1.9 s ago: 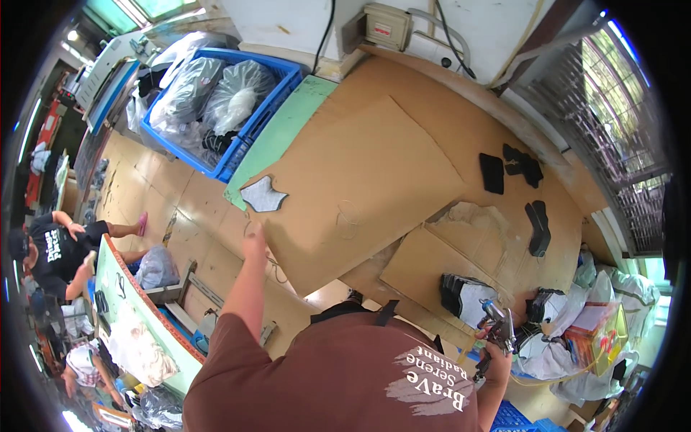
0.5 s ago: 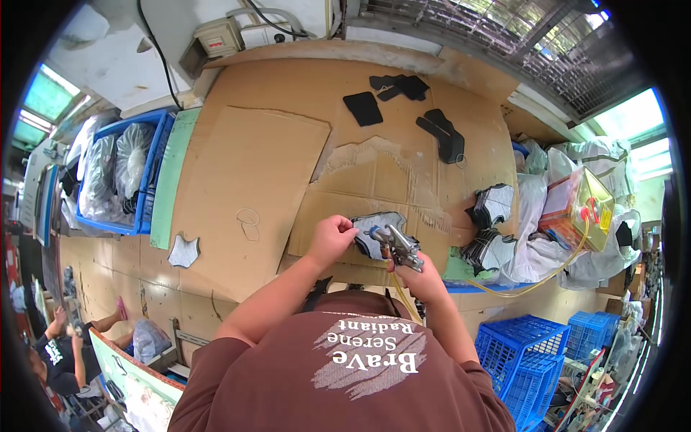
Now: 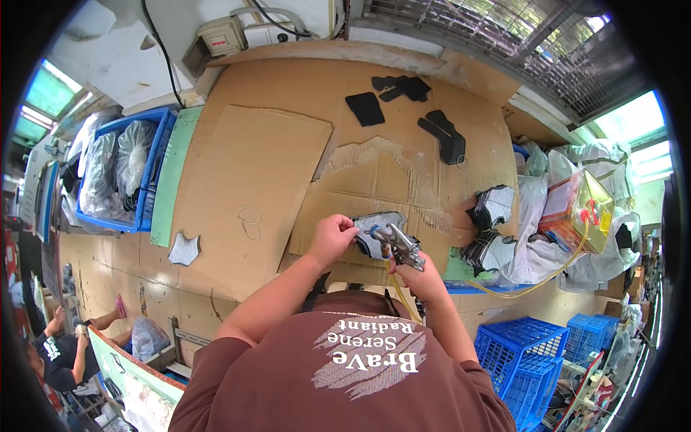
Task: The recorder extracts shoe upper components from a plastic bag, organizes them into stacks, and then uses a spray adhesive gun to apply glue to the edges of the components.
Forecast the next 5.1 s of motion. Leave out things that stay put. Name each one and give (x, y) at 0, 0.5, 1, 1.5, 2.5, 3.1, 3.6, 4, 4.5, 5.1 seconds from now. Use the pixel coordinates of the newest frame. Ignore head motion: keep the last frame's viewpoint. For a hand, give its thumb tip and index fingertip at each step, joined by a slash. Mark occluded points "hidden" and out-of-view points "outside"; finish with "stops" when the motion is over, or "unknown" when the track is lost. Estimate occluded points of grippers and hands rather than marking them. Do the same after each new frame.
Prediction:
metal spray gun: (401, 245) (423, 244) (419, 245) (412, 241) (418, 249) (418, 253) (421, 264) (423, 263) (417, 259) (417, 261)
large cardboard sheet: (252, 199) (252, 199) (252, 199) (252, 199) (252, 199) (252, 199) (252, 199) (252, 199) (237, 206) (230, 240)
grey shoe upper piece: (185, 249) (185, 249) (185, 249) (185, 249) (184, 244) (188, 173) (234, 122) (248, 161) stops
grey shoe upper piece: (377, 231) (379, 234) (262, 217) (199, 253) (197, 251) (199, 180) (240, 125) (254, 169) stops
left hand: (357, 230)/(353, 230) (356, 229)/(353, 228) (241, 230)/(243, 232) (180, 262)/(181, 264) (192, 263)/(189, 265) (189, 192)/(186, 196) (234, 135)/(235, 138) (276, 162)/(256, 153) (282, 257)/(271, 215) (254, 298)/(261, 266)
right hand: (397, 270)/(391, 258) (416, 267)/(411, 258) (414, 268)/(408, 253) (412, 267)/(402, 251) (415, 273)/(407, 258) (416, 280)/(407, 261) (417, 293)/(411, 270) (418, 292)/(412, 269) (415, 285)/(405, 265) (413, 286)/(405, 267)

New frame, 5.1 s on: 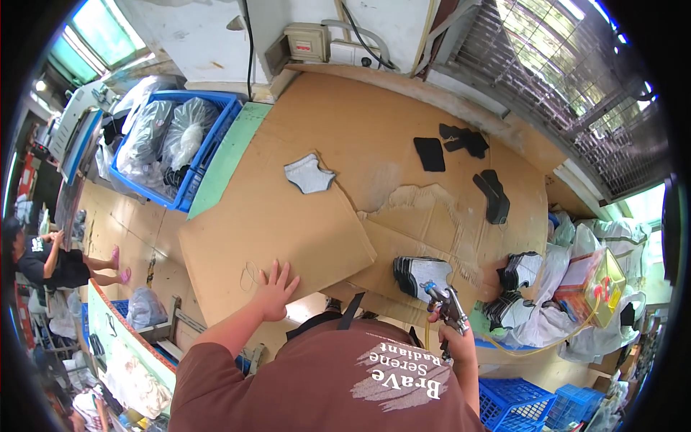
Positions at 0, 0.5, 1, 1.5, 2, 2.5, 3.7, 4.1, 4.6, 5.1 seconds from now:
metal spray gun: (449, 308) (446, 301) (442, 296) (441, 296) (457, 299) (451, 302) (436, 296) (449, 298) (455, 304) (444, 304)
large cardboard sheet: (275, 246) (297, 259) stops
grey shoe upper piece: (430, 276) (430, 276) (430, 276) (430, 276) (429, 278) (323, 196) stops
grey shoe upper piece: hidden hidden hidden hidden hidden (424, 275) (424, 275) (424, 275) (404, 254) (322, 203)
left hand: (280, 306)/(296, 277) (323, 295)/(326, 279) (402, 270)/(403, 258) (402, 271)/(405, 259) (402, 266)/(400, 258) (297, 193)/(297, 194) (404, 271)/(406, 259) (404, 270)/(407, 258) (371, 236)/(372, 231) (297, 196)/(293, 193)
right hand: (441, 329)/(437, 311) (436, 320)/(434, 309) (432, 316)/(430, 303) (430, 316)/(428, 301) (443, 316)/(443, 307) (439, 319)/(438, 304) (427, 314)/(424, 301) (438, 315)/(437, 304) (442, 321)/(443, 305) (434, 323)/(432, 309)

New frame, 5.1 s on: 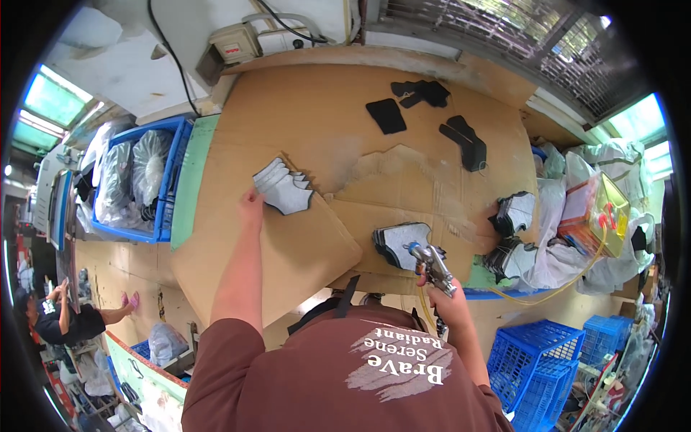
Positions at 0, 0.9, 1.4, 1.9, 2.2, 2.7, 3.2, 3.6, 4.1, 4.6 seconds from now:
metal spray gun: (434, 268) (435, 262) (447, 263) (434, 267) (437, 269) (427, 261) (437, 261) (450, 260) (440, 264) (427, 262)
grey shoe upper piece: (405, 243) (405, 243) (412, 247) (299, 204) (293, 205) (291, 206) (291, 206) (291, 206) (291, 206) hidden
grey shoe upper piece: hidden hidden hidden (404, 242) (404, 242) (404, 242) (404, 242) (408, 245) (299, 210) (296, 212)
left hand: (264, 196)/(260, 194) (385, 249)/(382, 226) (385, 243)/(387, 230) (275, 203)/(274, 202) (266, 204)/(266, 204) (384, 242)/(381, 226) (384, 242)/(384, 226) (384, 238)/(384, 227) (273, 210)/(271, 205) (378, 244)/(372, 221)
right hand: (429, 290)/(423, 275) (430, 283)/(424, 273) (437, 284)/(435, 270) (430, 290)/(424, 271) (429, 291)/(423, 272) (422, 282)/(416, 271) (430, 280)/(425, 271) (441, 282)/(438, 271) (434, 286)/(429, 268) (421, 283)/(416, 273)

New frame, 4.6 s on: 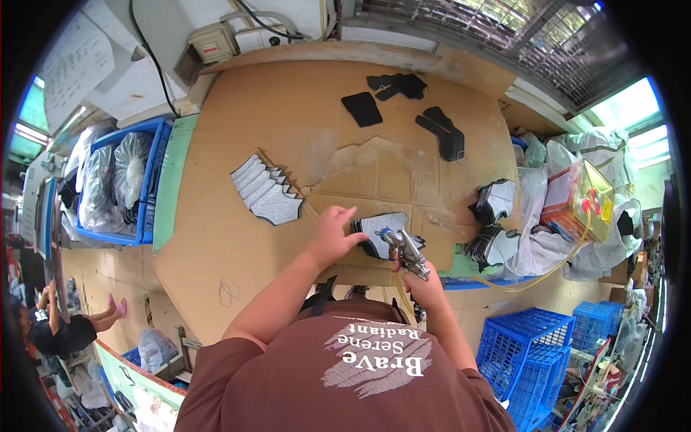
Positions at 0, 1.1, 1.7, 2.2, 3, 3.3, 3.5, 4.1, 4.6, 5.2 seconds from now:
metal spray gun: (408, 253) (429, 253) (420, 255) (406, 254) (429, 251) (429, 253) (420, 256) (409, 255) (404, 252) (426, 250)
grey shoe upper piece: (382, 231) (388, 235) (286, 214) (285, 213) (285, 213) (285, 213) (285, 213) hidden hidden hidden
grey shoe upper piece: hidden hidden (384, 234) (384, 234) (384, 234) (379, 231) (313, 221) (291, 221) stops
left hand: (359, 236)/(352, 214) (363, 233)/(361, 220) (259, 216)/(257, 214) (361, 238)/(356, 216) (364, 239)/(364, 221) (345, 226)/(346, 220) (285, 223)/(285, 216) (318, 228)/(311, 215) (364, 240)/(360, 219) (358, 234)/(354, 225)
right hand: (403, 273)/(398, 264) (421, 273)/(418, 260) (413, 275)/(408, 259) (401, 275)/(396, 263) (422, 273)/(418, 261) (420, 273)/(417, 260) (415, 275)/(411, 261) (405, 275)/(399, 266) (404, 274)/(395, 262) (418, 272)/(415, 259)

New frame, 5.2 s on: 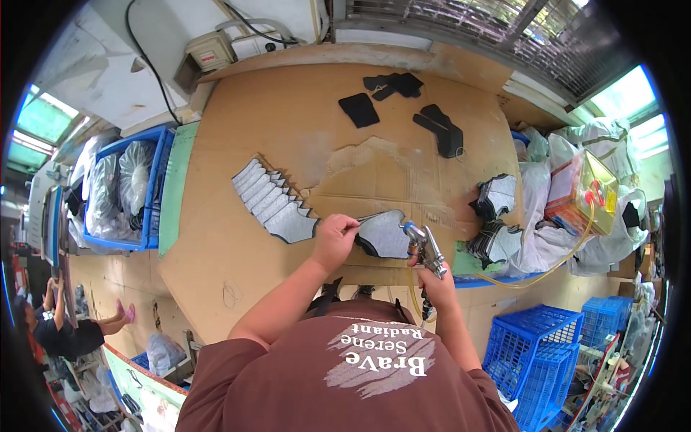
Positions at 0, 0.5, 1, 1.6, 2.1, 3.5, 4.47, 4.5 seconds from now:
metal spray gun: (426, 248) (410, 252) (401, 250) (425, 247) (426, 255) (405, 247) (433, 247) (434, 248)
grey shoe upper piece: (383, 233) (300, 230) (299, 231) (299, 231) (299, 231) hidden hidden hidden
grey shoe upper piece: hidden (382, 232) (382, 232) (382, 232) (385, 232) (300, 240) stops
left hand: (358, 233)/(354, 225) (272, 235)/(271, 233) (364, 241)/(357, 217) (366, 241)/(361, 218) (358, 227)/(357, 220) (368, 240)/(363, 219) (352, 227)/(351, 222) (345, 225)/(344, 222)
right hand: (419, 270)/(415, 258) (407, 275)/(401, 263) (400, 272)/(393, 261) (420, 268)/(416, 259) (422, 277)/(416, 260) (404, 270)/(398, 259) (426, 268)/(421, 255) (427, 268)/(422, 255)

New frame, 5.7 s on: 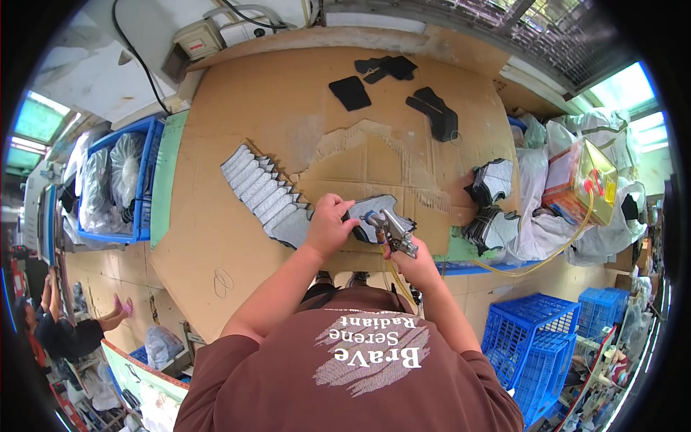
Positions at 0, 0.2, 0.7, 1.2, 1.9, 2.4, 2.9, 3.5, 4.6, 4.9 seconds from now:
metal spray gun: (395, 232) (398, 231) (421, 229) (407, 240) (391, 237) (398, 232) (420, 229) (407, 238) (393, 233) (405, 233)
grey shoe upper piece: (369, 215) (369, 215) (369, 215) (305, 238) (291, 237) stops
grey shoe upper piece: hidden hidden hidden (369, 215) (369, 215) (369, 215) (372, 218) (215, 204) (216, 196) (216, 196)
left hand: (356, 225)/(351, 205) (357, 225)/(351, 206) (355, 221)/(352, 205) (284, 238)/(283, 235) (351, 220)/(344, 201) (352, 221)/(348, 208) (345, 214)/(341, 207) (197, 209)/(197, 208) (357, 222)/(354, 206) (356, 221)/(354, 208)
right hand: (394, 256)/(386, 245) (397, 255)/(389, 245) (416, 252)/(410, 242) (406, 262)/(398, 247) (391, 260)/(384, 248) (397, 256)/(390, 245) (414, 254)/(409, 240) (405, 263)/(397, 244) (391, 256)/(385, 246) (400, 256)/(394, 244)

